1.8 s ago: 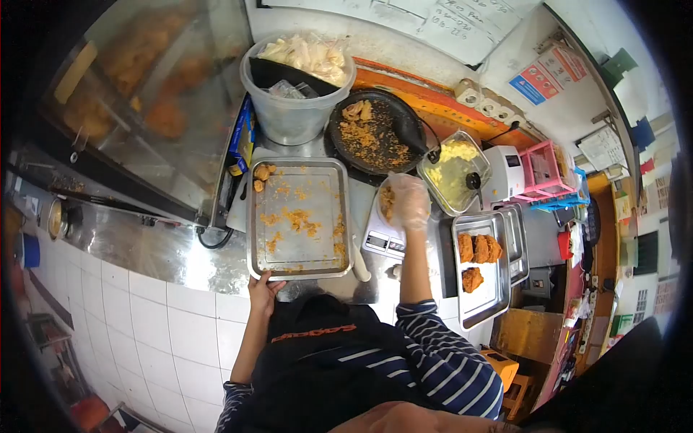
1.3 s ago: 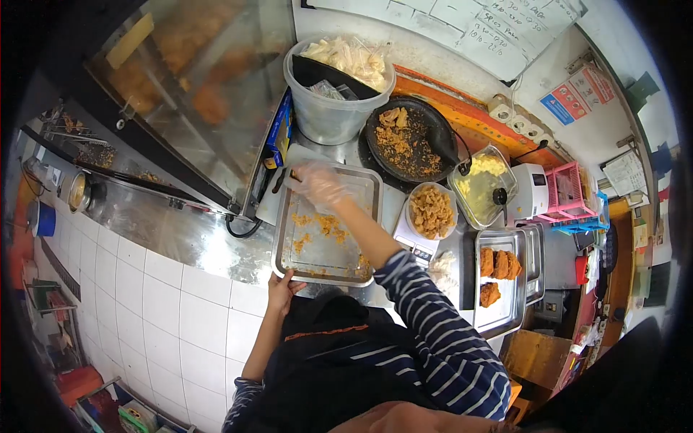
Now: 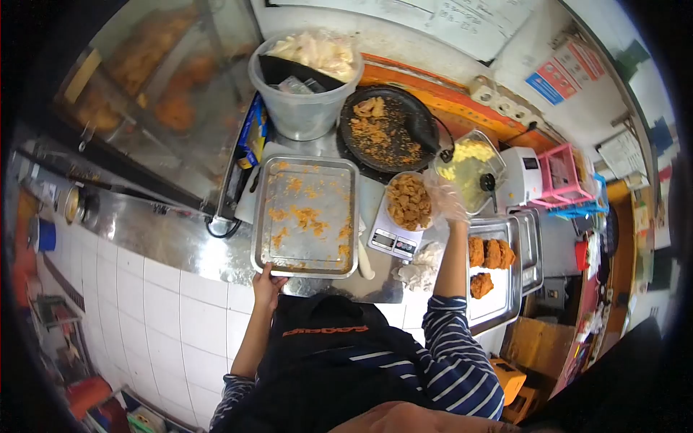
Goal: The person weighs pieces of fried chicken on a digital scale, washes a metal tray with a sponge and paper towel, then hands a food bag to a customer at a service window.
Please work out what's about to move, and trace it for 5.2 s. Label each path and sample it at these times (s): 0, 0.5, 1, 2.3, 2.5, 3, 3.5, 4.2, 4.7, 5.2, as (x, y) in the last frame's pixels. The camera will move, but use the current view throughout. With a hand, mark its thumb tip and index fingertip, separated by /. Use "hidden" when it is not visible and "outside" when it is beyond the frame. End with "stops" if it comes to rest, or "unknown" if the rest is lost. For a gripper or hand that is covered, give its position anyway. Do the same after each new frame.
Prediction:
rectangular metal tray: (306, 216) (292, 242) (234, 305) (87, 296) (82, 291) (81, 284) (71, 291) (55, 310) (49, 327) hidden
clear plastic glove: (446, 199) (392, 213) (222, 299) (67, 291) (70, 304) (72, 301) (60, 299) (40, 293) (46, 335) hidden
left hand: (268, 262)/(272, 264) (254, 292)/(264, 291) (222, 360)/(231, 355) (97, 337)/(100, 333) (90, 332)/(94, 328) (84, 319)/(88, 317) (78, 325)/(80, 321) (66, 337)/(67, 334) (60, 347)/(60, 344) unknown
right hand: (428, 187)/(431, 176) (368, 204)/(363, 197) (207, 312)/(192, 291) (65, 298)/(62, 292) (69, 311)/(66, 308) (69, 302)/(67, 299) (59, 304)/(58, 299) (40, 302)/(42, 299) unknown

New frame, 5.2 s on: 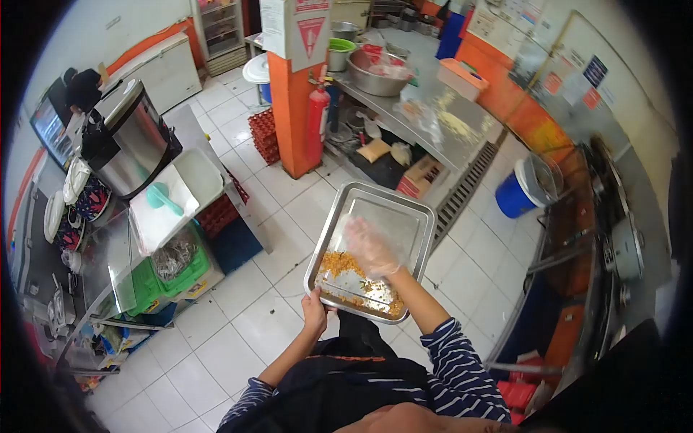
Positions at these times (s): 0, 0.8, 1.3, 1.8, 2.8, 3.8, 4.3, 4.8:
rectangular metal tray: (370, 252) (240, 93) (208, 77) (167, 78) (142, 109) (144, 132) (163, 80) (222, 37)
clear plastic glove: (371, 249) (236, 83) (206, 70) (181, 58) (147, 92) (141, 115) (173, 72) (217, 37)
left hand: (316, 287)/(324, 287) (220, 114)/(225, 115) (198, 91)/(201, 92) (165, 86)/(168, 86) (188, 102)/(192, 106) (179, 112)/(183, 117) (163, 115)/(159, 120) (181, 66)/(180, 69)
right hand: (353, 245)/(349, 235) (228, 89)/(222, 85) (199, 72)/(195, 73) (175, 61)/(176, 62) (142, 99)/(144, 100) (137, 118)/(140, 120) (169, 71)/(170, 75) (217, 35)/(217, 37)

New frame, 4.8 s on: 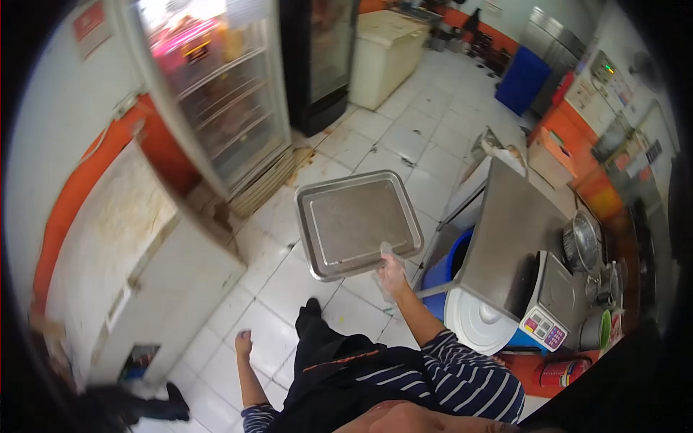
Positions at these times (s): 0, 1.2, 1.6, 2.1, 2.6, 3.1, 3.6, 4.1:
rectangular metal tray: (358, 224) (484, 243) (487, 254) stops
clear plastic glove: (391, 275) (409, 316) (428, 386) (469, 337) (454, 258) (453, 211) (459, 232) (437, 253)
left hand: (250, 329)/(250, 330) (469, 211)/(466, 221) (453, 321)/(461, 321) (469, 316)/(487, 314) (463, 250)/(477, 235) (456, 204)/(456, 197) (453, 235)/(446, 233) (424, 240)/(425, 239)
right hand: (381, 259)/(379, 261) (434, 340)/(434, 333) (436, 415)/(447, 407) (487, 336)/(483, 353) (453, 255)/(468, 269) (439, 219)/(450, 222) (446, 242)/(467, 235) (447, 264)/(453, 258)

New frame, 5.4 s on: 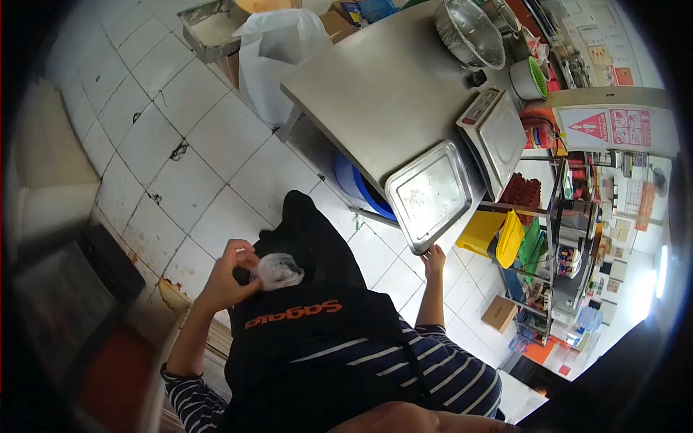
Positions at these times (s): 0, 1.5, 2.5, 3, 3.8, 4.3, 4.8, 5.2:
left hand: (261, 277)/(255, 264) (57, 65)/(61, 72) unknown

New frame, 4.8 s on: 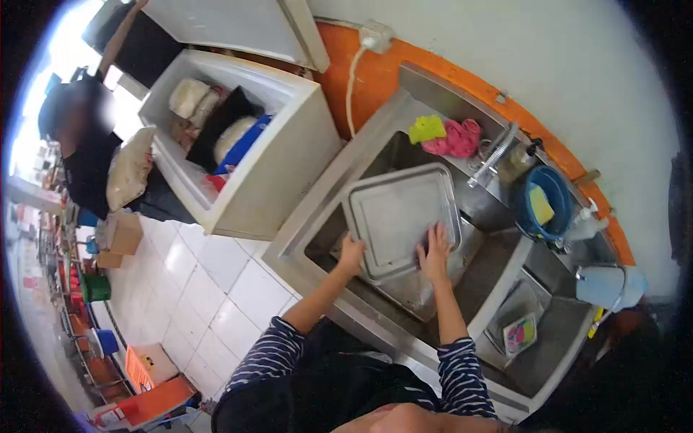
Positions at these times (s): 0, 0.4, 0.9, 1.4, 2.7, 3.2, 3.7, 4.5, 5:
rectangular metal tray: (402, 221) (455, 240) (412, 238) (438, 261) (497, 294) (500, 298) (506, 293) (498, 299) (505, 297)
yellow-green dish sponge: (540, 205) (540, 205) (540, 200) (552, 207) (532, 284) (508, 253) (465, 266) (499, 259) (471, 284)
left hand: (364, 243)/(362, 232) (407, 236)/(408, 238) (366, 263)/(369, 248) (384, 293)/(389, 282) (455, 291)/(454, 280) (455, 291)/(457, 278) (466, 282)/(466, 274) (459, 291)/(456, 275) (470, 299)/(467, 288)
right hand: (419, 246)/(434, 225) (495, 268)/(496, 272) (545, 217)/(545, 208) (556, 212)/(563, 209) (528, 283)/(538, 285) (507, 261)/(516, 255) (468, 281)/(475, 266) (504, 273)/(507, 269) (480, 302)/(484, 294)

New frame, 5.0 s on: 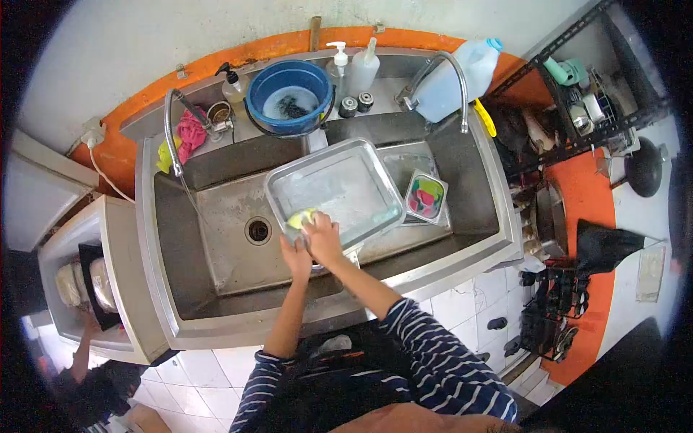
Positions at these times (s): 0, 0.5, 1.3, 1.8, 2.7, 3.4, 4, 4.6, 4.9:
rectangular metal tray: (335, 199) (337, 201) (338, 199) (341, 201) (337, 195) (329, 193) (330, 193) (331, 201) (302, 220)
yellow-green dish sponge: (302, 219) (353, 192) (308, 234) (385, 218) (324, 232) (305, 230) (372, 189) (387, 191) (321, 203)
left hand: (300, 236)/(290, 228) (298, 232)/(288, 223) (297, 229)/(294, 226) (302, 226)/(297, 223) (295, 219)/(290, 216) (293, 223)/(281, 220) (298, 228)/(279, 216) (264, 214)/(265, 215) (273, 203)/(273, 202)
right hand: (318, 226)/(317, 215) (348, 209)/(348, 196) (315, 236)/(312, 231) (382, 227)/(383, 227) (333, 233)/(334, 231) (313, 230)/(313, 229) (371, 197)/(373, 190) (382, 193)/(396, 176) (319, 218)/(332, 186)

